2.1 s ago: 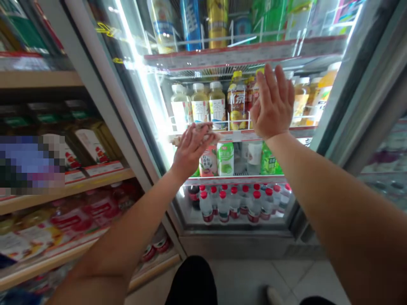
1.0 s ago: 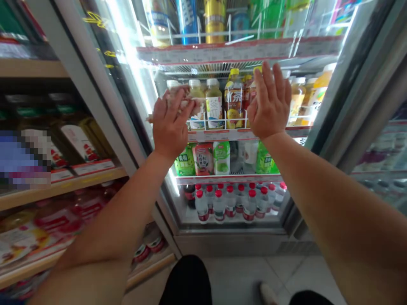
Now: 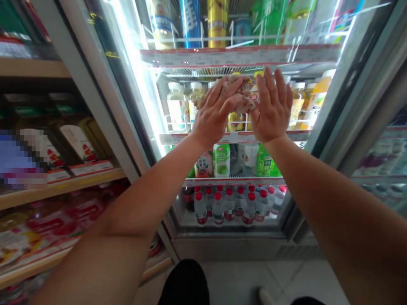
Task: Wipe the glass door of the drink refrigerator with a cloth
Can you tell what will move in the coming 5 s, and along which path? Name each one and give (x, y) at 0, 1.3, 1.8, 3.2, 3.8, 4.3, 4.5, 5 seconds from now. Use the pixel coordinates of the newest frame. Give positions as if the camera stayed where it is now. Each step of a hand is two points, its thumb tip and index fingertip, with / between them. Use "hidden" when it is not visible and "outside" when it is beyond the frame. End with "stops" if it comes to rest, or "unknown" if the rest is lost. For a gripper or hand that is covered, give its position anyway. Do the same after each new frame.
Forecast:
crumpled beige patterned cloth: (235, 93) (231, 107) (246, 92) (258, 103) (254, 125) (263, 92) (260, 107) (264, 133)
left hand: (230, 107)/(243, 100) (208, 119)/(212, 93) (207, 123)/(211, 97) (208, 123)/(212, 97) (208, 123)/(212, 97) (209, 126)/(213, 97) stops
right hand: (251, 104)/(255, 75) (240, 122)/(237, 94) (257, 101)/(246, 81) (249, 112)/(243, 103) (242, 137)/(238, 123) (257, 106)/(251, 85) (251, 122)/(248, 102) (255, 144)/(248, 126)

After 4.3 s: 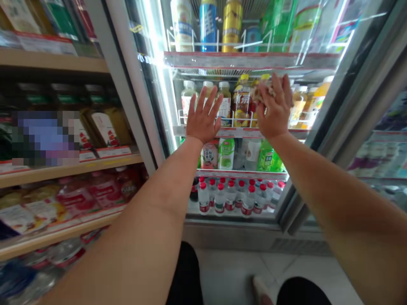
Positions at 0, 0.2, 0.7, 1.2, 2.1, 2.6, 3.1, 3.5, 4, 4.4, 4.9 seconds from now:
crumpled beige patterned cloth: (267, 93) (264, 106) (266, 128) (261, 104) (257, 92) (260, 118) (265, 98) (247, 140) (263, 96) (249, 124) (252, 119)
right hand: (261, 105)/(257, 87) (256, 119)/(254, 101) (258, 138)/(253, 122) (253, 111)/(250, 93) (252, 101)/(249, 80) (254, 128)/(248, 115) (257, 106)/(260, 87) (246, 148)/(234, 137) (254, 109)/(252, 88) (248, 132)/(235, 118) (251, 128)/(239, 115)

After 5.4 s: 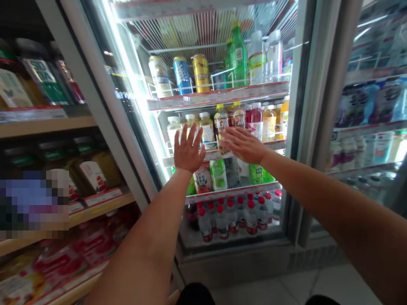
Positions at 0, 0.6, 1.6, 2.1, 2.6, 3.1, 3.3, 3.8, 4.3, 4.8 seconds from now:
crumpled beige patterned cloth: (228, 141) (241, 120) (234, 132) (239, 157) (212, 184) (220, 190) (232, 166) (222, 175) (223, 175) (213, 182)
left hand: (203, 146)/(204, 127) (203, 146)/(203, 128) (203, 146)/(203, 128) (199, 164)/(197, 147) (189, 177)/(185, 162) stops
right hand: (231, 149)/(216, 141) (238, 131)/(231, 118) (235, 138)/(226, 126) (241, 164)/(230, 157) (212, 191)/(203, 181) (227, 193)/(211, 188) (235, 173)/(227, 163) (225, 182)/(213, 172) (225, 182)/(214, 172) (215, 187)/(202, 179)

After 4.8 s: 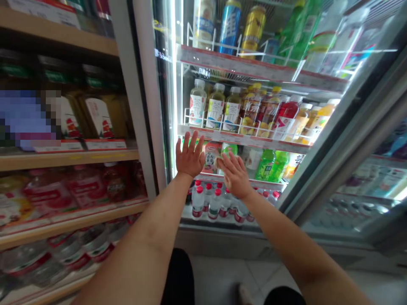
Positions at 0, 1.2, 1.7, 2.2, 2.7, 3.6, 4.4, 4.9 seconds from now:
crumpled beige patterned cloth: (226, 164) (208, 155) (200, 125) (231, 147) (208, 98) (226, 112) (222, 137) (217, 142)
left hand: (203, 152)/(203, 136) (200, 151)/(203, 142) (188, 113)/(190, 110) (233, 144)/(237, 131) (217, 104)/(214, 85) (229, 130)/(240, 118) (215, 146)/(232, 142) (213, 153)/(228, 150)
right hand: (227, 170)/(216, 157) (264, 134)/(268, 114) (265, 137)/(269, 117) (266, 136)/(269, 118) (265, 136)/(270, 118) (268, 137)/(278, 118) stops

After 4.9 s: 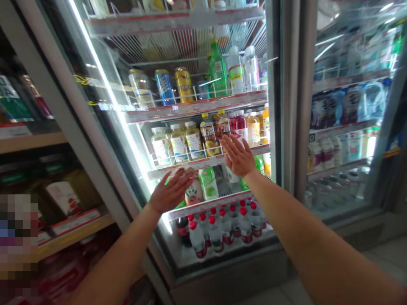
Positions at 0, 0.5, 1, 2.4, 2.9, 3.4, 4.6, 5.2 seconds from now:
crumpled beige patterned cloth: (184, 177) (189, 166) (193, 158) (203, 172) (189, 163) (177, 161) (146, 143) (144, 155)
left hand: (185, 188)/(196, 180) (192, 178)/(201, 167) (198, 172)/(205, 162) (201, 184)/(214, 177) (189, 179)/(199, 169) (177, 177)/(188, 167) (164, 158)/(162, 141) (167, 166)/(157, 150)

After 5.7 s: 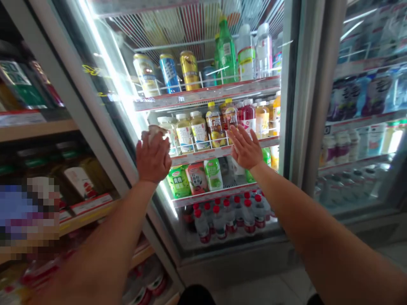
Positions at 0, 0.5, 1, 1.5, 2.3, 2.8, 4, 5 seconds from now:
crumpled beige patterned cloth: (156, 137) (202, 160) (188, 145) (175, 140) (166, 140) (175, 166) (197, 174) (191, 172)
left hand: (169, 153)/(171, 138) (194, 174)/(206, 169) (188, 163)/(198, 153) (181, 157)/(185, 145) (178, 158)/(178, 142) (186, 180)/(188, 166) (207, 186)/(209, 172) (204, 185)/(199, 171)

